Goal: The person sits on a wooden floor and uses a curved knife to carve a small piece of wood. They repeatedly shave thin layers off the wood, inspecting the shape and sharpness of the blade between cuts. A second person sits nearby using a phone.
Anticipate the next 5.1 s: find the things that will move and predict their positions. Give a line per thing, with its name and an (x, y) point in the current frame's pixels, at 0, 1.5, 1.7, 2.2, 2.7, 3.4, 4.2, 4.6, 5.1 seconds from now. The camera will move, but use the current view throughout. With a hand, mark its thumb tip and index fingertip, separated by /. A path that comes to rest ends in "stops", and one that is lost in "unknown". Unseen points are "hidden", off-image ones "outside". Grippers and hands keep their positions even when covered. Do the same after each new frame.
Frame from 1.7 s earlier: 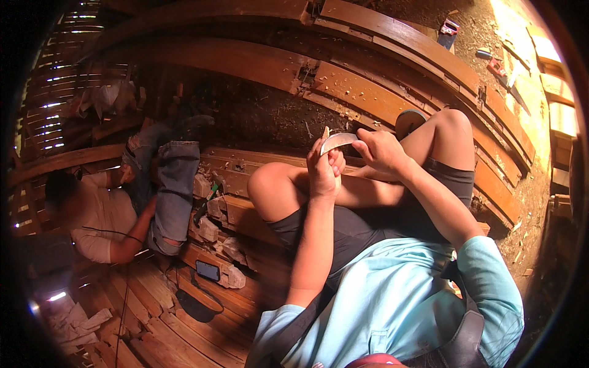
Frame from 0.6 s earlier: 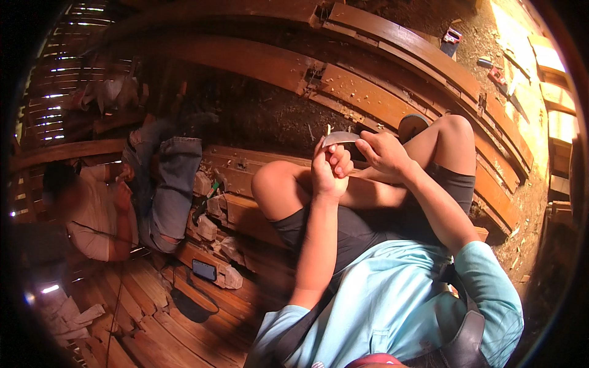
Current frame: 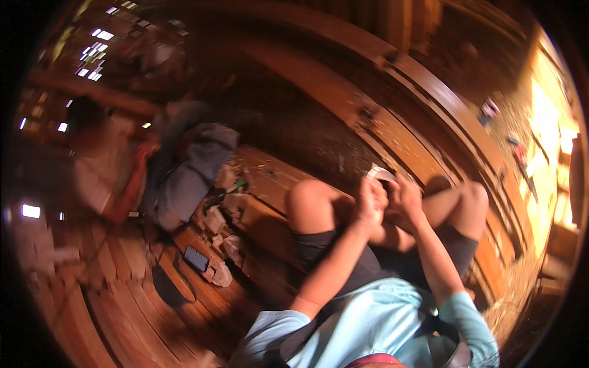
curved knife: (384, 175) (403, 187) (404, 189) (406, 187) (409, 159) (418, 149) (415, 149) stops
small pointed wooden peg: (371, 173) (345, 140) (349, 138) (352, 143) (350, 145) (353, 147) stops
left hand: (370, 176)/(370, 192) (351, 142)/(349, 152) (352, 143)/(348, 150) (356, 147)/(350, 152) (356, 148)/(351, 153) (357, 150)/(352, 156) stops
right hand: (389, 181)/(396, 185) (416, 186)/(420, 182) (413, 186)/(421, 183) (413, 187)/(418, 183) (418, 174)/(423, 162) (428, 167)/(430, 155) (425, 169)/(426, 153) stops

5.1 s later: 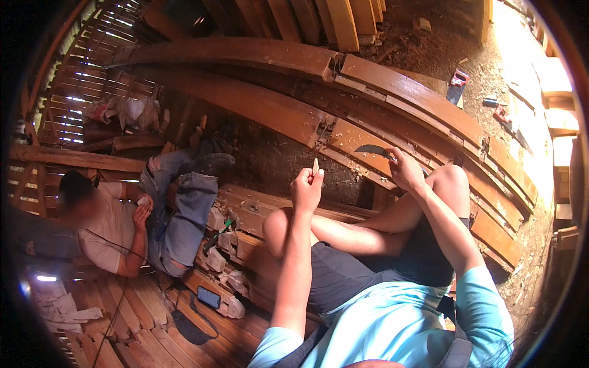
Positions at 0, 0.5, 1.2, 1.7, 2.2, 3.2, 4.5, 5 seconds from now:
curved knife: (376, 150) (380, 148) (381, 148) (380, 147) (380, 147) (377, 147) (381, 150) (390, 154)
right hand: (392, 165)/(390, 151) (395, 163)/(392, 149) (396, 163)/(392, 149) (395, 163)/(391, 149) (395, 164)/(391, 150) (396, 165)/(387, 147) (394, 164)/(396, 155) (401, 167)/(404, 161)

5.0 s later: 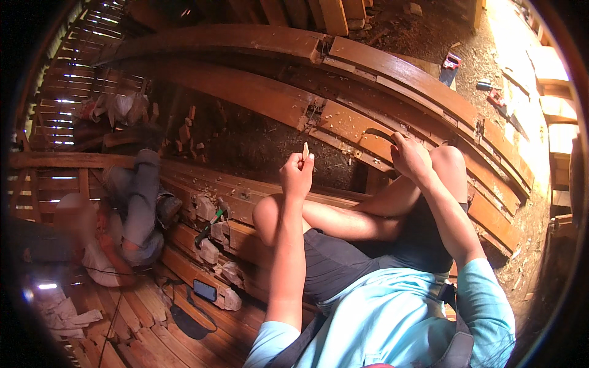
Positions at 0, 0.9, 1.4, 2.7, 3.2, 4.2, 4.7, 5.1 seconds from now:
curved knife: (382, 134) (380, 136) (382, 138) (380, 141) (380, 139) (378, 139) (382, 121) (378, 133)

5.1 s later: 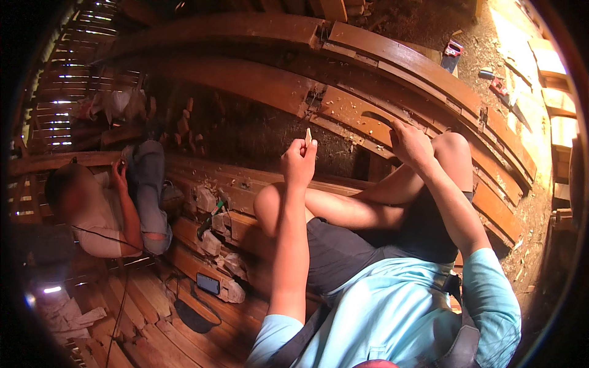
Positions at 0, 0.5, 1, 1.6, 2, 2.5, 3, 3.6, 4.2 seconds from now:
curved knife: (381, 119) (383, 126) (382, 124) (381, 125) (382, 125) (385, 123) (384, 125) (390, 120) (392, 125)
right hand: (395, 132)/(398, 130) (397, 136)/(397, 133) (396, 136)/(396, 133) (394, 137)/(395, 135) (394, 138)/(396, 134) (397, 135)/(398, 131) (396, 136)/(396, 131) (402, 134)/(403, 130) (406, 136)/(406, 133)

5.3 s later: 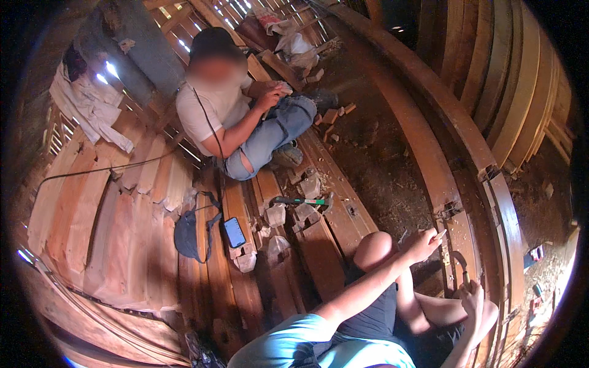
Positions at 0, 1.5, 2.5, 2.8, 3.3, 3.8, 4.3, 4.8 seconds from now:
curved knife: (463, 266) (422, 272) (474, 265) (449, 260) (449, 247) (472, 241) (458, 250) (458, 248)
small pointed wooden peg: (440, 235) (433, 211) (443, 242) (445, 243) (444, 229) (442, 225) (445, 245) (450, 242)
left hand: (437, 239)/(430, 241) (435, 216)/(430, 224) (442, 246)/(437, 245) (444, 246)/(437, 247) (440, 231)/(435, 235) (439, 231)/(446, 228) (440, 246)/(438, 246) (444, 249)/(444, 246)
right hand: (470, 282)/(477, 276) (430, 287)/(436, 281) (455, 270)/(462, 271) (438, 278)/(447, 270) (438, 275)/(446, 268) (464, 268)/(470, 262) (452, 275)/(459, 276) (453, 272)/(462, 268)

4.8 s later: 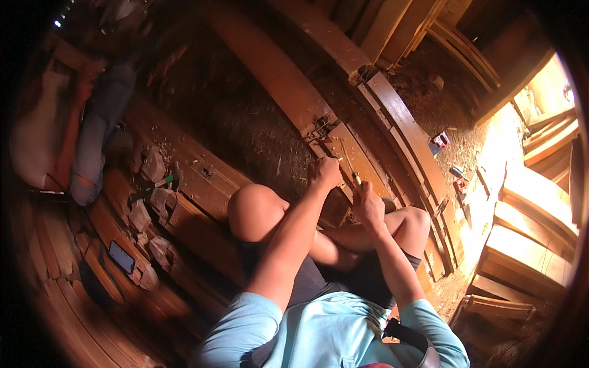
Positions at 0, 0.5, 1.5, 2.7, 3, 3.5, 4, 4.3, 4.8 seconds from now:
curved knife: (351, 166) (349, 170) (343, 165) (343, 163) (345, 163) (348, 161) (343, 162) (343, 160) (337, 161)
left hand: (334, 170)/(333, 167) (332, 169)/(329, 164) (334, 160)/(330, 163) (329, 166)/(325, 166) (329, 168)/(325, 166) (329, 165)/(324, 166) (327, 168)/(322, 167) stops

